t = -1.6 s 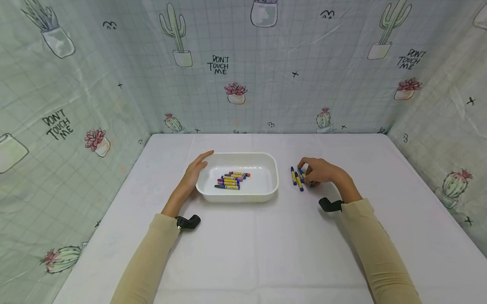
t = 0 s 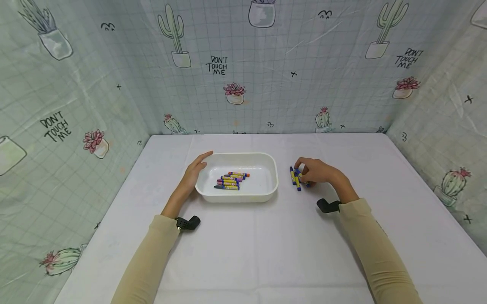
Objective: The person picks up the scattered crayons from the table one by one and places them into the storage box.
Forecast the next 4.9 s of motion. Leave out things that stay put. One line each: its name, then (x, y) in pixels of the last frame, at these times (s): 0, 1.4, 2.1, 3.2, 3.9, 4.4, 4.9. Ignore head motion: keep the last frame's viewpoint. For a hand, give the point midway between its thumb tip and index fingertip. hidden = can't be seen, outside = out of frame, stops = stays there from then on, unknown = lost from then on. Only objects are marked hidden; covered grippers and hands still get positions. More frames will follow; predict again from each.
blue crayon with yellow wrapper: (301, 176) (302, 169) (266, 152) (247, 165) (243, 170) stops
right hand: (297, 175) (296, 167) (258, 152) (241, 164) (239, 168) stops

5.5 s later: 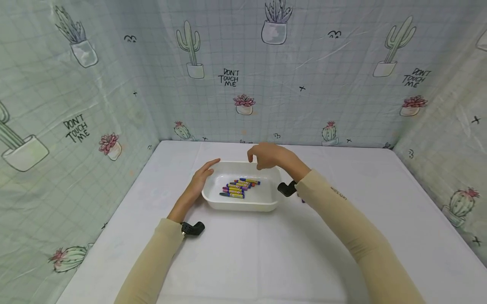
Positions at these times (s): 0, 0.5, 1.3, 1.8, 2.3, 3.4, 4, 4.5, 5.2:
teal-blue crayon with yellow wrapper: (304, 184) (304, 184) (304, 184) (304, 184) (306, 185) (302, 170) (259, 175) (258, 185) (256, 195)
right hand: (253, 166) (281, 165) (307, 180) (303, 181) (303, 181) (297, 167) (252, 174) (255, 188) (253, 193)

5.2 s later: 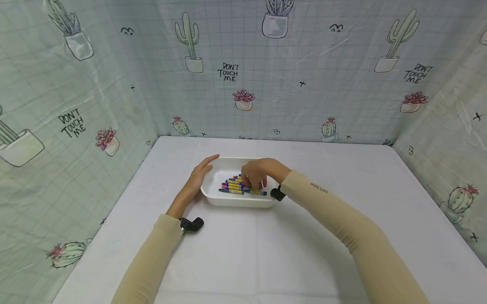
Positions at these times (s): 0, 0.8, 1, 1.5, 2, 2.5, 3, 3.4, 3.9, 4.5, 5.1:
dark blue crayon with yellow wrapper: (302, 190) (302, 190) (302, 190) (301, 189) (303, 188) (304, 186) (305, 182) (297, 174) (274, 171) (262, 181) (260, 188)
right hand: (252, 190) (283, 168) (295, 174) (298, 184) (299, 185) (301, 185) (301, 180) (293, 171) (268, 171) (258, 183) (258, 188)

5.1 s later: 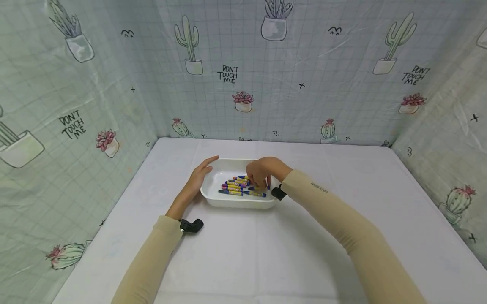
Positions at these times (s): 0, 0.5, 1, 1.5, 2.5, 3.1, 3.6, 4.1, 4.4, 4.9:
dark crayon with yellow wrapper: (297, 185) (297, 185) (297, 185) (297, 185) (298, 185) (298, 185) (298, 185) (300, 181) (299, 180) (292, 164)
right hand: (258, 189) (256, 185) (268, 168) (295, 167) (295, 179) (294, 181) (294, 180) (296, 178) (296, 176) (286, 161)

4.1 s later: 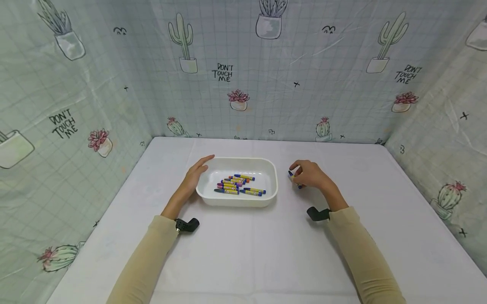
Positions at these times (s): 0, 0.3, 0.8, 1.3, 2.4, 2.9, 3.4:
dark crayon with yellow wrapper: (295, 179) (295, 178) (287, 162) (264, 157) (256, 182) (256, 187) (257, 188)
right hand: (291, 176) (291, 174) (282, 159) (257, 157) (253, 183) (252, 183) (259, 174)

